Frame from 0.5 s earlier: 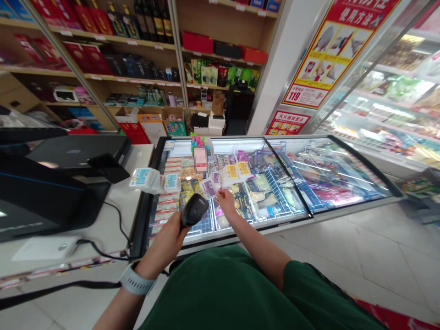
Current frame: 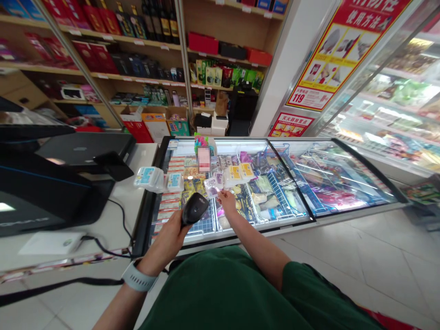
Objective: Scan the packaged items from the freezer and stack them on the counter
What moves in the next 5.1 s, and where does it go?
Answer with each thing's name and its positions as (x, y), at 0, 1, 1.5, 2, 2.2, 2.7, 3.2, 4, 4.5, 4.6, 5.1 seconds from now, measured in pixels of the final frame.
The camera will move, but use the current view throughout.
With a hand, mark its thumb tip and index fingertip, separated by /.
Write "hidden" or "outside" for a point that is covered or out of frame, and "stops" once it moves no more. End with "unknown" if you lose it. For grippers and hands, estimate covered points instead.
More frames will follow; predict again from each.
black handheld barcode scanner: (193, 210) (160, 221) (143, 227) (158, 218) (171, 213) (195, 207) (195, 205) (189, 208) (171, 215) (166, 217) (142, 226)
white packet with purple label: (212, 187) (218, 178) (218, 178) (218, 178) (218, 178) (218, 178) (218, 178) hidden hidden hidden hidden
white packet with blue label: (175, 182) (175, 182) (173, 181) (195, 183) (204, 184) (214, 182) (212, 182) (217, 179) stops
left hand: (190, 223)/(190, 212) (157, 234)/(156, 224) (141, 240)/(140, 229) (157, 230)/(157, 221) (169, 225)/(167, 216) (192, 219)/(191, 210) (191, 218)/(190, 208) (185, 220)/(185, 209) (168, 228)/(167, 219) (163, 229)/(163, 220) (140, 239)/(140, 229)
right hand: (219, 192)/(219, 193) (196, 188)/(197, 191) (170, 185)/(175, 185) unknown

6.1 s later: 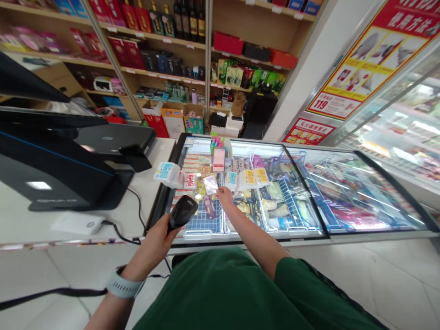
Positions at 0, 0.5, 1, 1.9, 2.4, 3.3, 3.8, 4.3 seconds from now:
black handheld barcode scanner: (182, 213) (209, 210) (210, 207) (199, 211) (191, 213) (161, 221) (162, 221) (173, 217)
white packet with purple label: (210, 184) (223, 185) (224, 186) (231, 180) stops
white packet with red label: (190, 181) (190, 181) (190, 181) (190, 181) (190, 181) (188, 179) (196, 179) (205, 180)
left hand: (179, 225)/(178, 215) (205, 221)/(205, 211) (206, 219)/(205, 211) (196, 223)/(194, 212) (189, 226)/(187, 216) (157, 235)/(157, 223) (158, 235)/(159, 223) (169, 230)/(169, 219)
right hand: (216, 189)/(217, 189) (234, 193)/(233, 190) (234, 193)/(234, 190) (236, 185)/(236, 187) (228, 190)/(226, 193) (183, 188)/(198, 181) unknown

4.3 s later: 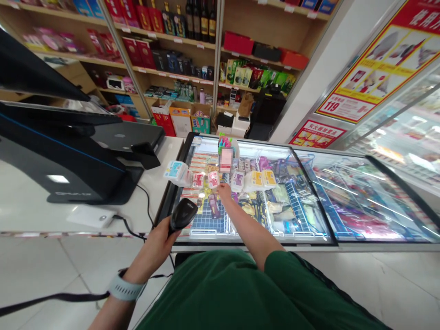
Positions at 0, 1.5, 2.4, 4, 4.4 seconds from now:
black handheld barcode scanner: (182, 215) (213, 214) (212, 215) (185, 218) (166, 221)
white packet with red label: (213, 180) (228, 190) (227, 190) (239, 180) (239, 180)
left hand: (179, 228)/(178, 218) (209, 227)/(208, 216) (208, 227)/(208, 218) (182, 231)/(181, 219) (164, 234)/(164, 223)
right hand: (219, 185)/(219, 185) (240, 198)/(239, 196) (239, 198)/(238, 195) unknown

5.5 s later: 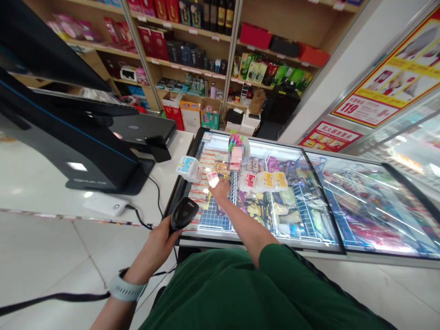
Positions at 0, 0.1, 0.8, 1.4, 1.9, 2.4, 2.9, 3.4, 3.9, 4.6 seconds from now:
black handheld barcode scanner: (183, 214) (189, 213) (223, 214) (227, 213) (225, 211) (220, 211) (217, 210) (204, 210) (182, 213) (175, 217)
white packet with red label: (212, 179) (216, 183) (236, 190) (238, 191) (249, 187) (251, 183) stops
white packet with blue label: (186, 165) (186, 165) (186, 165) (186, 165) (186, 165) (186, 165) (186, 165) (186, 165) (186, 165) (195, 167)
left hand: (180, 228)/(180, 217) (185, 226)/(185, 215) (220, 226)/(218, 215) (224, 224)/(222, 213) (222, 223)/(219, 212) (218, 223)/(215, 213) (214, 222)/(212, 210) (204, 223)/(201, 215) (183, 227)/(180, 217) (176, 231)/(174, 223)
right hand: (211, 188)/(220, 181) (216, 191)/(223, 182) (241, 201)/(246, 190) (244, 202)/(249, 190) (248, 197)/(259, 191) (248, 190)/(262, 189) (252, 199)/(253, 194) (239, 196)/(240, 195) unknown

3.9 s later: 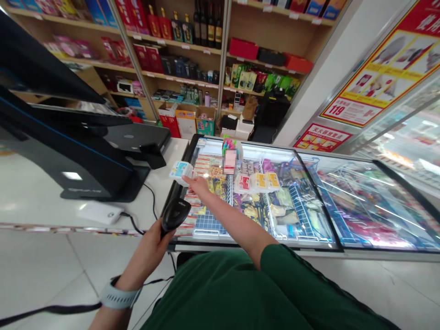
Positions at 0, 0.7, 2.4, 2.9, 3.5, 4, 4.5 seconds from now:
black handheld barcode scanner: (174, 215) (166, 219) (208, 215) (207, 214) (197, 214) (168, 220) (162, 223)
white packet with blue label: (179, 170) (188, 172) (242, 185) (245, 181) stops
left hand: (174, 229)/(172, 220) (167, 233)/(166, 225) (207, 228)/(205, 216) (205, 227)/(202, 216) (196, 227)/(195, 218) (168, 233)/(165, 227) (163, 235)/(161, 229)

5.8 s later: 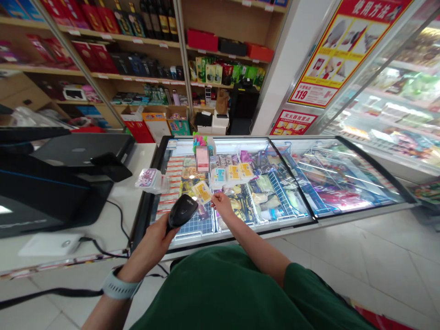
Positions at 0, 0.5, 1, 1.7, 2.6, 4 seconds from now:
black handheld barcode scanner: (181, 212) (183, 210) (180, 211) (172, 214) (116, 237) (111, 239)
white packet with yellow label: (202, 192) (202, 191) (212, 181) (220, 175) stops
left hand: (179, 226)/(178, 213) (181, 222)/(180, 214) (179, 224)/(178, 213) (170, 227)/(170, 217) (116, 252)/(116, 246) (112, 255)/(112, 250)
right hand: (212, 197)/(212, 198) (211, 196)/(212, 197) (219, 188)/(220, 191) (220, 185)/(221, 188) (137, 185)/(152, 187) (142, 184)/(153, 170)

